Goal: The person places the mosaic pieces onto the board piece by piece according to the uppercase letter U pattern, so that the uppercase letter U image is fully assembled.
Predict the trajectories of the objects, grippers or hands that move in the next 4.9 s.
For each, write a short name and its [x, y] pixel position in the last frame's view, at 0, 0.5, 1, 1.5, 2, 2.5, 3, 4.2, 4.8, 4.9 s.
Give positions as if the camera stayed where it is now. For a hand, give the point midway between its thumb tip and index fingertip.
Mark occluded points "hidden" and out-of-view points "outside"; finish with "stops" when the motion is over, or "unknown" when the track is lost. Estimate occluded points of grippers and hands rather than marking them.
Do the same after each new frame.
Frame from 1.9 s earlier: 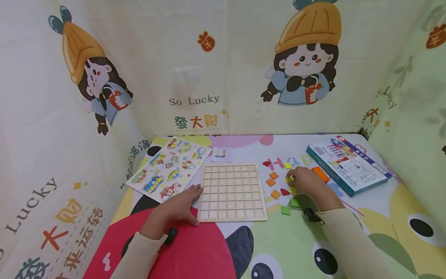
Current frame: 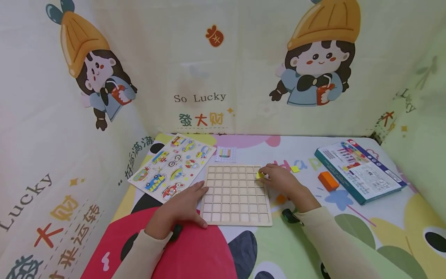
yellow square tile: [260, 176] [243, 177] [232, 177] [223, 176] stops
right hand: [260, 180] [243, 181] [231, 181] [223, 178] [220, 179] [219, 179] [218, 179] [218, 180] [226, 181] [229, 181]

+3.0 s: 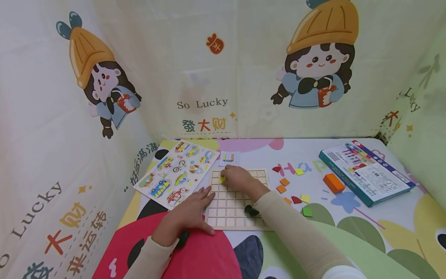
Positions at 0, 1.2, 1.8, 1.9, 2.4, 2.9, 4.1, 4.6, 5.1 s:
yellow square tile: [299, 171] [299, 171] [299, 171] [299, 171] [299, 171] hidden [300, 172] [299, 172] [282, 171]
right hand: [222, 183] [222, 184] [229, 185] [233, 184] [259, 183] [286, 176] [300, 175] [299, 176] [283, 174]

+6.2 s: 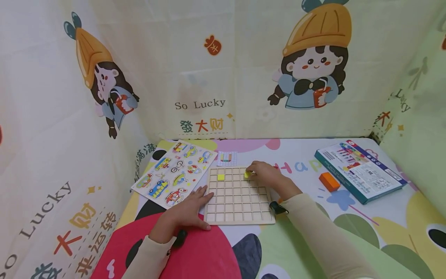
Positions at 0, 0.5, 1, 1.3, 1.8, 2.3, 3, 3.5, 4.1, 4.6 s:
yellow square tile: [247, 174] [237, 176] [230, 178] [226, 180] [223, 182] stops
right hand: [247, 178] [238, 179] [229, 182] [225, 183] [221, 186] [220, 186] [220, 187] [220, 187] [228, 190] [244, 190]

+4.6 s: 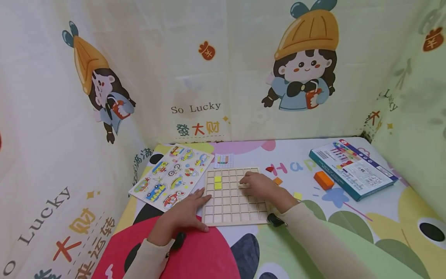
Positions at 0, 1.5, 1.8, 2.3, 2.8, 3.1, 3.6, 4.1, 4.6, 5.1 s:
yellow square tile: [298, 196] hidden hidden [298, 193] [298, 194] [299, 195] [295, 191] [284, 190] [273, 189] [262, 190]
right hand: [241, 190] [283, 192] [287, 194] [293, 197] [295, 199] [296, 201] [293, 198] [283, 195] [273, 193] [262, 195]

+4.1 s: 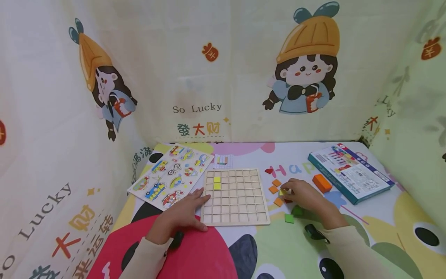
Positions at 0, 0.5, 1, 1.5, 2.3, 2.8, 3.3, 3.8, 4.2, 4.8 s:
yellow square tile: [283, 191] [273, 190] [261, 191] [247, 195] [230, 195] [224, 193] [220, 191] [218, 192] stops
right hand: [282, 196] [272, 195] [261, 196] [246, 200] [229, 200] [222, 197] [217, 196] stops

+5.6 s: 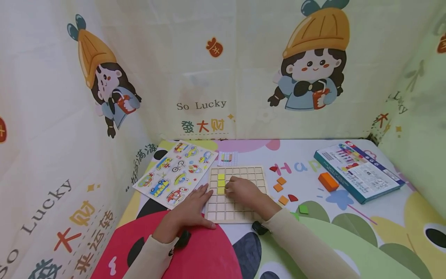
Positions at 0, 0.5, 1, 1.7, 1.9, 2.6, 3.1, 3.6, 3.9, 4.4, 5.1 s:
right hand: [226, 194] [243, 189] [269, 188] [288, 194] [290, 197] stops

